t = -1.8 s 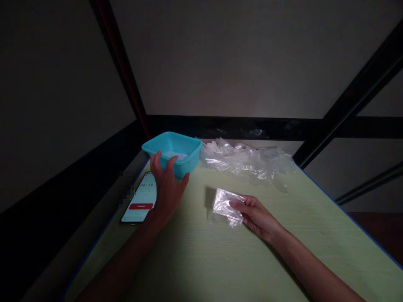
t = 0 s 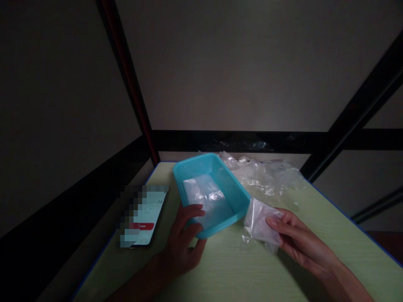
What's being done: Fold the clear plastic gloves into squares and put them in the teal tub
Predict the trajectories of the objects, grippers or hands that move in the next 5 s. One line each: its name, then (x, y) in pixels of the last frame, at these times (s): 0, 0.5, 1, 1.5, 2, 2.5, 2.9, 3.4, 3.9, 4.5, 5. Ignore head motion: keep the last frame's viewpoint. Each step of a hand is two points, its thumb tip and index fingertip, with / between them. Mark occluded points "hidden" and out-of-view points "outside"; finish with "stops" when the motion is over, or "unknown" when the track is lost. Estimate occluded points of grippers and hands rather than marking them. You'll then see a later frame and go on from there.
teal plastic tub: (211, 192) (220, 207) (217, 209) (215, 210) (215, 211) (215, 211) (216, 211) (221, 213) (219, 212) (216, 209) (216, 210)
folded clear plastic glove: (263, 223) (273, 201) (241, 194) (214, 187) (205, 195) (203, 196) (203, 198) (207, 199) (205, 200) stops
left hand: (199, 230)/(204, 237) (201, 248)/(210, 256) (203, 249)/(213, 259) (205, 249)/(216, 257) (205, 254)/(216, 260) (205, 251)/(214, 258) (205, 252)/(216, 258) (207, 255)/(217, 262) (208, 250)/(216, 257) (207, 245)/(214, 251) (208, 244)/(216, 250)
right hand: (266, 222)/(264, 222) (274, 201)/(274, 199) (242, 189)/(250, 190) (217, 181)/(213, 180) (208, 182)/(205, 186) (205, 185)/(202, 188) (196, 191)/(201, 185) (197, 180)/(207, 195) (209, 194)/(205, 190) (206, 200)/(204, 197) (212, 196)/(202, 193)

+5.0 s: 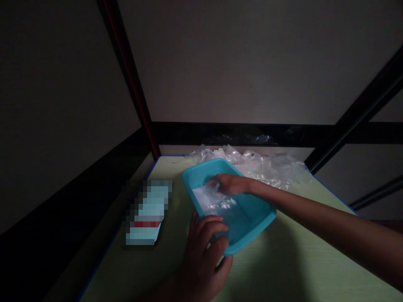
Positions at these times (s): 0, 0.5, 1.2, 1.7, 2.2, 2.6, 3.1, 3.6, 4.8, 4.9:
teal plastic tub: (227, 206) (226, 206) (225, 205) (226, 205) (226, 205) (216, 196) (197, 178) (188, 164) (180, 161) (180, 161)
clear plastic glove: hidden hidden hidden hidden hidden hidden hidden (279, 177) (276, 158) (263, 156)
left hand: (221, 243)/(231, 249) (219, 243)/(230, 244) (221, 242)/(231, 243) (221, 243)/(232, 243) (218, 243)/(230, 245) (210, 233)/(221, 236) (200, 205)/(202, 206) (199, 182)/(201, 182) (221, 213)/(224, 200) (221, 211)/(223, 199)
right hand: (219, 192)/(208, 188) (227, 182)/(208, 180) (217, 190)/(203, 192) (226, 188)/(214, 188) (231, 180)/(213, 174) (254, 174)/(238, 170) (261, 171)/(249, 169) (292, 170)/(280, 167) (281, 165)/(272, 141) (275, 175)/(264, 147)

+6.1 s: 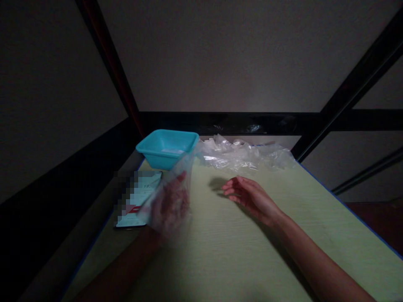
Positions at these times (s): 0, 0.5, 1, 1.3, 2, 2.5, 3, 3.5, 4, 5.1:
clear plastic glove: (171, 200) (217, 219) (218, 232) (219, 221) (215, 231) (221, 231) (209, 220) (209, 218) (206, 219) (223, 230)
left hand: (190, 194)/(200, 183) (208, 225)/(215, 219) (205, 224)/(211, 226) (207, 235)/(212, 225) (211, 234)/(205, 234) (224, 234)/(219, 242) (254, 292)/(264, 253) (253, 296)/(266, 254) (251, 296)/(254, 242) (213, 202)/(214, 187)
right hand: (232, 175)/(228, 184) (236, 175)/(237, 174) (224, 219)/(234, 228) (255, 193)/(267, 204) (231, 220)/(231, 226) (253, 199)/(243, 204) (222, 217)/(210, 205) (224, 189)/(218, 176) (214, 206)/(203, 196) (219, 197)/(212, 182)

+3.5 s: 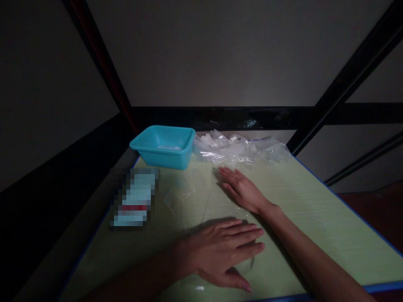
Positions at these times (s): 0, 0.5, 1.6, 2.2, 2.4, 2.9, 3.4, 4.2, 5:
clear plastic glove: (208, 214) (205, 215) (222, 225) (221, 225) (222, 224) (221, 224) (221, 223) (225, 231) (226, 229)
left hand: (252, 287)/(264, 246) (251, 287)/(253, 235) (212, 198)/(212, 183) (212, 200)/(208, 182) (209, 199)/(205, 182) (203, 199)/(202, 182) (203, 200)/(200, 182) (221, 222)/(226, 212) (230, 244)/(226, 208)
right hand: (223, 185)/(216, 172) (213, 202)/(201, 192) (217, 193)/(210, 177) (214, 197)/(209, 181) (216, 196)/(213, 180) (221, 194)/(217, 178) (226, 194)/(223, 178) (223, 211)/(203, 195) (224, 211)/(213, 193)

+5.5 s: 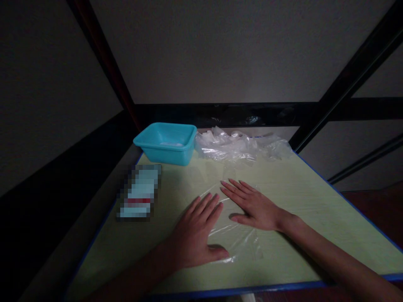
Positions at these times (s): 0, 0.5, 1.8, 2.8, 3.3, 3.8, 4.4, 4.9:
clear plastic glove: (224, 220) (218, 231) (215, 218) (225, 215) (233, 219) stops
left hand: (224, 259)/(223, 208) (211, 203)/(218, 191) (220, 225)/(215, 192) (218, 233)/(221, 191) (228, 255)/(233, 210) (226, 255)/(233, 211) (225, 247)/(229, 219) (226, 243)/(229, 218)
right hand: (230, 220)/(221, 190) (222, 210)/(204, 188) (220, 247)/(216, 208) (251, 174)/(244, 175) (242, 199)/(237, 182) (249, 192)/(239, 177) (250, 178)/(245, 169) (249, 194)/(238, 180)

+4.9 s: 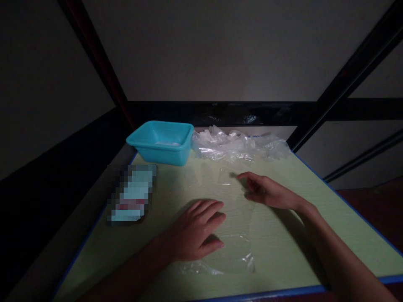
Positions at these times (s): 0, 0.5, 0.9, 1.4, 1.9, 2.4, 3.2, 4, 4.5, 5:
clear plastic glove: (229, 220) (222, 212) (219, 214) (215, 215) (217, 212) (216, 214) (212, 224) stops
left hand: (223, 247)/(227, 221) (230, 265)/(236, 244) (231, 272)/(235, 256) (231, 270)/(227, 265) (237, 274)/(248, 251) (238, 276)/(243, 259) (194, 195)/(200, 196) (182, 189)/(180, 177) (181, 190)/(183, 178) (190, 182)/(193, 179)
right hand: (247, 195)/(236, 181) (245, 194)/(232, 178) (239, 186)/(231, 178) (222, 187)/(213, 179) (229, 174)/(223, 165) (221, 191)/(221, 194) (217, 189)/(215, 193) (216, 216)/(208, 183) (217, 215)/(208, 184) unknown

